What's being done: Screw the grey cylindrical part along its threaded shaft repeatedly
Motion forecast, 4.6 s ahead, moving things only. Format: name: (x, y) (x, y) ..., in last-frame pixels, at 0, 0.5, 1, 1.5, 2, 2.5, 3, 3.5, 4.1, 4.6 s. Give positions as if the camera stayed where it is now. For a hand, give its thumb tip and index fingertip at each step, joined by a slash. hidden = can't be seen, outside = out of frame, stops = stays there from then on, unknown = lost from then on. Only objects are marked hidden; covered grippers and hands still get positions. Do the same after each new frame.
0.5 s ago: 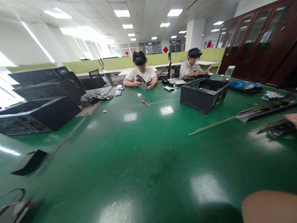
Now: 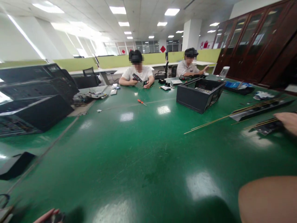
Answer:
grey cylindrical part with threaded shaft: hidden (128, 175) (145, 169) (145, 168) (146, 168) (146, 169) stops

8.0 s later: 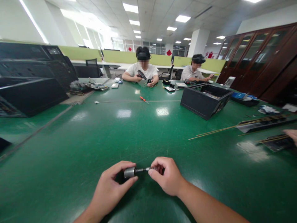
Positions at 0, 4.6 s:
left hand: (136, 176)/(135, 167) (137, 182)/(138, 170)
right hand: (149, 172)/(152, 175) (154, 170)/(150, 154)

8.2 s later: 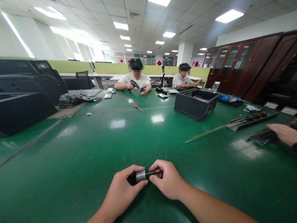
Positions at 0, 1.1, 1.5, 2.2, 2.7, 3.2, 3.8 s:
right hand: (152, 178)/(150, 174) (152, 177)/(150, 174) (151, 176)/(150, 173) (153, 174)/(151, 173) (153, 174)/(152, 172) (155, 172)/(153, 171) (156, 170)/(155, 170)

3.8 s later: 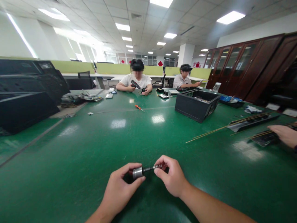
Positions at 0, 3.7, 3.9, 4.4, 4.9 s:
grey cylindrical part with threaded shaft: (141, 172) hidden (145, 173) (147, 175) (148, 173)
right hand: (156, 170)/(155, 170) (150, 188)/(148, 174) (157, 180)/(150, 163) (157, 179)/(153, 170) (155, 180)/(151, 175)

